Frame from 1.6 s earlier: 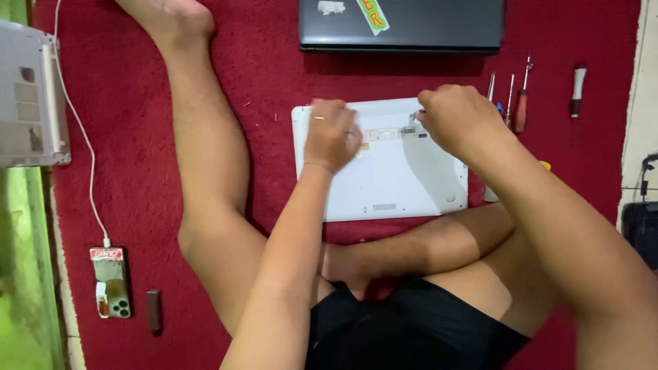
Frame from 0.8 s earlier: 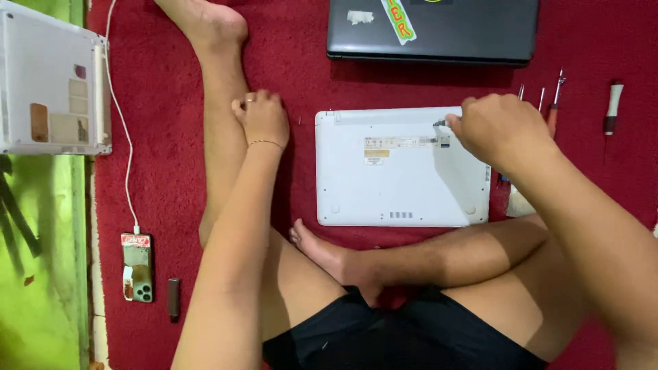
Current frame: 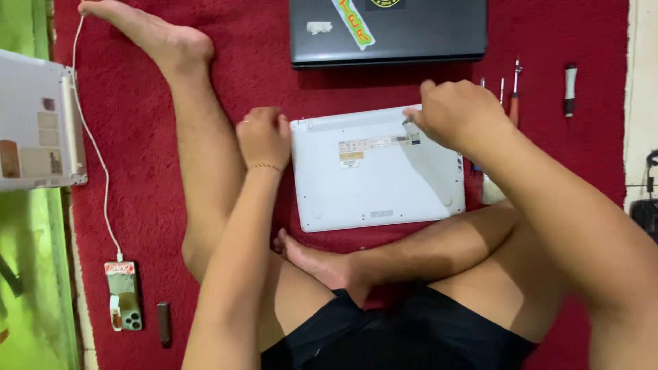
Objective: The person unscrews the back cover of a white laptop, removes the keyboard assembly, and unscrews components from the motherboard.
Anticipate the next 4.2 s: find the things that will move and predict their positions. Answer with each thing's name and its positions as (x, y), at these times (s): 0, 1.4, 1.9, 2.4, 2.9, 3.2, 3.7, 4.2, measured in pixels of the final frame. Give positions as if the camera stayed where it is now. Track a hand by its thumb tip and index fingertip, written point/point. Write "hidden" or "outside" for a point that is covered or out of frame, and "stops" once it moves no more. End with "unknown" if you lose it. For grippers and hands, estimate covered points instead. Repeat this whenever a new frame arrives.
left hand: (281, 119)/(279, 112) (402, 137)/(394, 118) stops
right hand: (417, 111)/(436, 101) (410, 121)/(414, 100) (425, 107)/(435, 110) (413, 121)/(402, 107) (412, 114)/(418, 99) (405, 111)/(421, 99) (412, 120)/(409, 93) (423, 126)/(414, 101)

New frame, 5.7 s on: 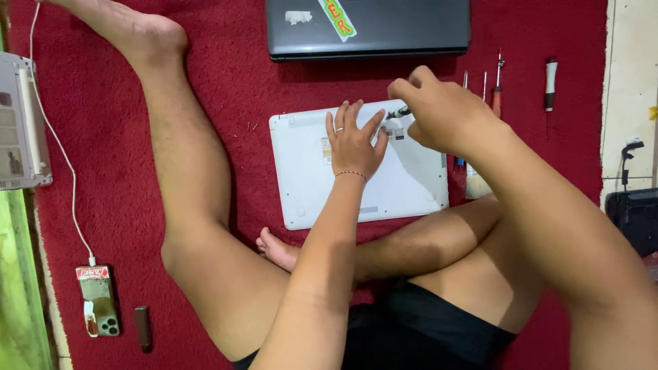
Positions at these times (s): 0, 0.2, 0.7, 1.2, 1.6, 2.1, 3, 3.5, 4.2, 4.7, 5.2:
black and white precision screwdriver: (404, 111) (409, 111) (415, 114) (488, 170) (482, 179) (482, 182) (460, 178) (464, 177) (463, 177) (458, 178) (457, 175)
tiny metal screw: hidden hidden (385, 123) (308, 124) (251, 125) stops
left hand: (381, 130)/(382, 115) (382, 128)/(383, 115) (382, 126)/(379, 125) (337, 123)/(338, 119) (248, 124)/(247, 120) (256, 130)/(255, 125) (286, 170)/(273, 169) (294, 178)/(278, 170) (400, 186)/(399, 163) (426, 176)/(443, 156) (457, 181)/(458, 165)
right hand: (421, 123)/(402, 97) (417, 117)/(414, 102) (423, 119)/(426, 108) (498, 179)/(499, 169) (487, 185)/(496, 178) (488, 188)/(497, 181) (468, 185)/(468, 178) (467, 178)/(492, 180) (469, 175)/(494, 174) (467, 184)/(476, 178) (465, 172)/(475, 157)

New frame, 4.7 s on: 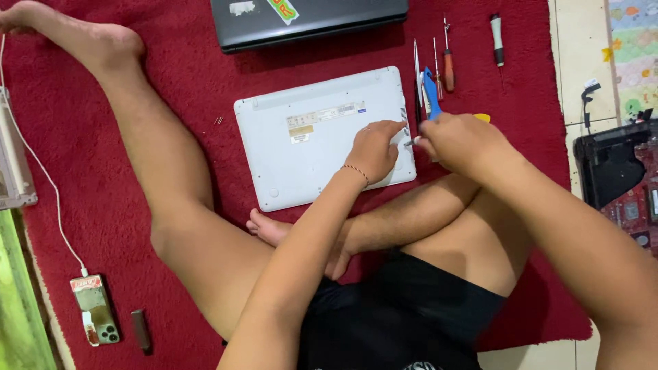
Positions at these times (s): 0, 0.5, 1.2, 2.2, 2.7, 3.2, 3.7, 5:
black and white precision screwdriver: (417, 141) (414, 137) (412, 139) (415, 143) (420, 141) (420, 143) (432, 139) (286, 173)
tiny metal screw: (405, 144) hidden hidden hidden hidden hidden (405, 146) (228, 119)
left hand: (391, 146)/(404, 125) (419, 145)/(417, 129) (416, 141)/(416, 132) (416, 148)/(416, 139) (401, 152)/(402, 140) (402, 152)/(404, 143) (402, 152)/(404, 143) (223, 128)/(223, 126)
right hand: (426, 145)/(434, 138) (420, 132)/(429, 118) (417, 140)/(424, 130) (424, 148)/(422, 131) (432, 145)/(425, 128) (433, 147)/(434, 133) (441, 146)/(445, 132) (288, 177)/(293, 167)

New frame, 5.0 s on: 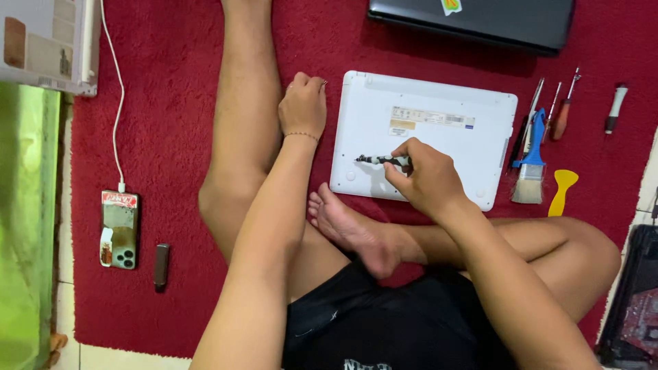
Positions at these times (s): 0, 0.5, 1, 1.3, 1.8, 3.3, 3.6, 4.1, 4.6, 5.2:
black and white precision screwdriver: (387, 160) (370, 156) (368, 155) (367, 158) (343, 158) hidden hidden hidden (343, 159) (343, 159)
left hand: (321, 89)/(322, 88) (322, 88)/(324, 79) (325, 85)/(324, 80) (326, 87)/(326, 84) (332, 106)/(329, 100) (343, 146)/(338, 137) (342, 156)/(339, 151) (353, 162)/(344, 141) (346, 159)/(345, 144) (348, 159)/(337, 141)
right hand: (389, 166)/(397, 157) (371, 164)/(380, 154) (370, 163)/(378, 154) (369, 164)/(374, 158) (351, 161)/(357, 160) (330, 153)/(335, 138) (338, 154)/(344, 136) (347, 149)/(347, 137) (348, 157)/(348, 141) (348, 160)/(342, 141)

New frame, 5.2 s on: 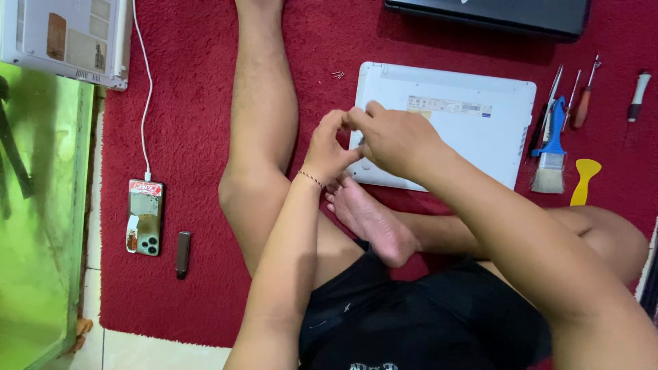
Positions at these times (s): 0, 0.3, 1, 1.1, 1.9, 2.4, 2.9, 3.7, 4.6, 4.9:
black and white precision screwdriver: (361, 144) (362, 143) (366, 142) (363, 144) (377, 141) (409, 169) (413, 196) (387, 180) (354, 177) hidden
tiny metal screw: hidden hidden (355, 145) (353, 146) (356, 143) (345, 103) (340, 80) hidden hidden hidden
left hand: (365, 147)/(355, 129) (364, 146)/(345, 142) (354, 151)/(357, 143) (354, 151)/(358, 142) (355, 149)/(359, 143) (346, 108)/(346, 102) (340, 86)/(337, 85) (345, 177)/(344, 173) (343, 170)/(343, 166) (342, 174)/(347, 161)
right hand: (366, 145)/(360, 126) (369, 136)/(365, 125) (381, 147)/(368, 131) (379, 140)/(378, 130) (384, 143)/(385, 139) (414, 175)/(419, 162) (420, 202)/(424, 192) (387, 184)/(396, 178) (369, 185)/(371, 184) (363, 182)/(360, 186)

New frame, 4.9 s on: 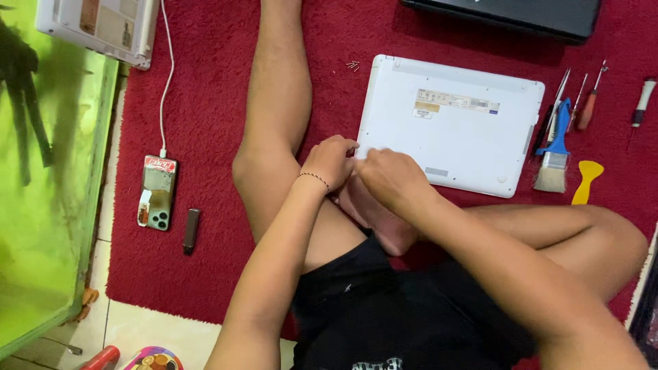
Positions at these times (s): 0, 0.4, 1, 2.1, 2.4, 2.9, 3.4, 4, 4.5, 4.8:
black and white precision screwdriver: hidden hidden hidden hidden hidden hidden hidden hidden (372, 164) (389, 157)
left hand: (351, 160)/(356, 148) (360, 167)/(365, 158) (364, 169)/(367, 151) (365, 174)/(365, 159) (367, 170)/(370, 150) (357, 166)/(354, 160) (357, 163)/(354, 159) (355, 161)/(354, 158) (358, 164)/(362, 159) (360, 163)/(363, 160)
right hand: (372, 166)/(368, 170) (370, 162)/(366, 152) (364, 166)/(357, 151) (371, 168)/(360, 154) (364, 165)/(357, 152) (373, 160)/(367, 145) (375, 168)/(363, 151) (371, 161)/(372, 151) (385, 162)/(380, 154) (396, 154)/(395, 148)

